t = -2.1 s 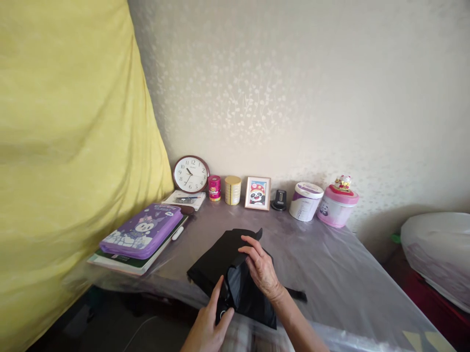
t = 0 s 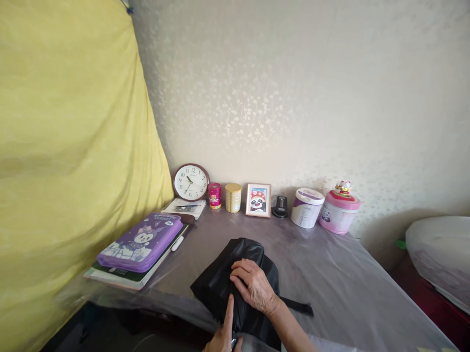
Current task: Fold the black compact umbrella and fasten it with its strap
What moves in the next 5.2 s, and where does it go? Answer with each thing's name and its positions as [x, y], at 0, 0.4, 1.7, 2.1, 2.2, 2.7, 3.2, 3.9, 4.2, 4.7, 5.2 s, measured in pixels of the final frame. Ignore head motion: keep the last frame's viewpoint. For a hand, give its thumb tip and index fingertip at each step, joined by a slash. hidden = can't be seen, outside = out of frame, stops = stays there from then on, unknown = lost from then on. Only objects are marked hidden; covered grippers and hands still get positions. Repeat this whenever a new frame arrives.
black compact umbrella: [236, 283] [238, 286] hidden [250, 287] [249, 286] [250, 291] [246, 291] [243, 293] [243, 291] [244, 288] [247, 289]
right hand: [234, 275]/[231, 275] [249, 250]/[245, 243] unknown

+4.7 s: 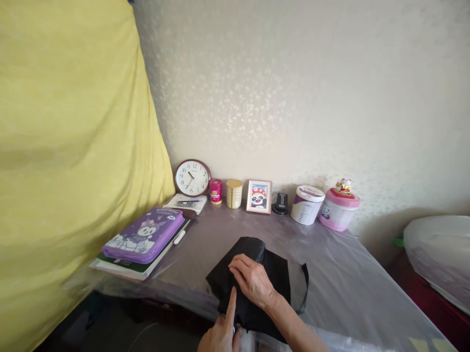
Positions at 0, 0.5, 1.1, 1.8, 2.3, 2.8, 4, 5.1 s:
right hand: [234, 268]/[230, 268] [259, 243]/[257, 238] [289, 287]/[280, 275] [281, 275]/[276, 270] [246, 251]/[241, 251] [236, 252]/[233, 253] [228, 264]/[228, 269] [288, 267]/[285, 263]

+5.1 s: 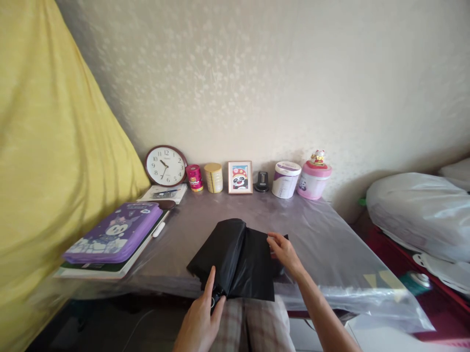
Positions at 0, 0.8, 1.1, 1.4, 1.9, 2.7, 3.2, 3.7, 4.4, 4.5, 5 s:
right hand: [268, 239]/[266, 236] [239, 232]/[239, 226] [226, 231]/[230, 224] [224, 230]/[229, 225] [221, 236]/[222, 228] [234, 226]/[230, 221] [244, 224]/[241, 219] [262, 240]/[262, 237] [251, 241]/[251, 237] [249, 237]/[248, 233] [224, 230]/[227, 222]

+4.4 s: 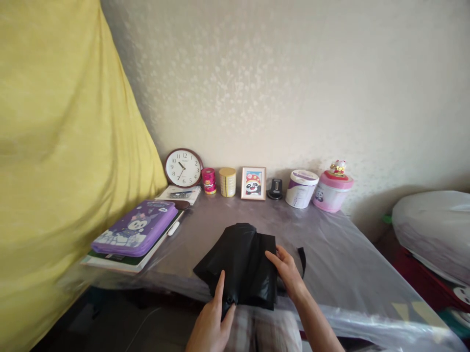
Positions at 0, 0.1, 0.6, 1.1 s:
left hand: [229, 302]/[221, 273] [230, 301]/[221, 272] [231, 305]/[222, 278] [229, 309]/[220, 283]
right hand: [266, 250]/[264, 247] [264, 246]/[262, 242] [238, 237]/[240, 228] [234, 240]/[241, 231]

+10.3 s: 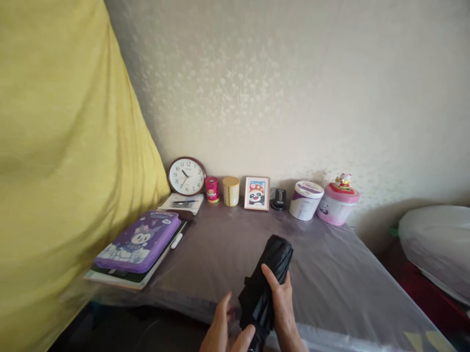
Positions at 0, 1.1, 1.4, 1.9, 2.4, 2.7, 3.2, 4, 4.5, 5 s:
black compact umbrella: [266, 286] [257, 297] [256, 300] [264, 309] [255, 304] [240, 298] [236, 297] [234, 298] [228, 292] [239, 303]
right hand: [263, 265]/[271, 263] [263, 265]/[259, 263] [273, 264]/[255, 266] unknown

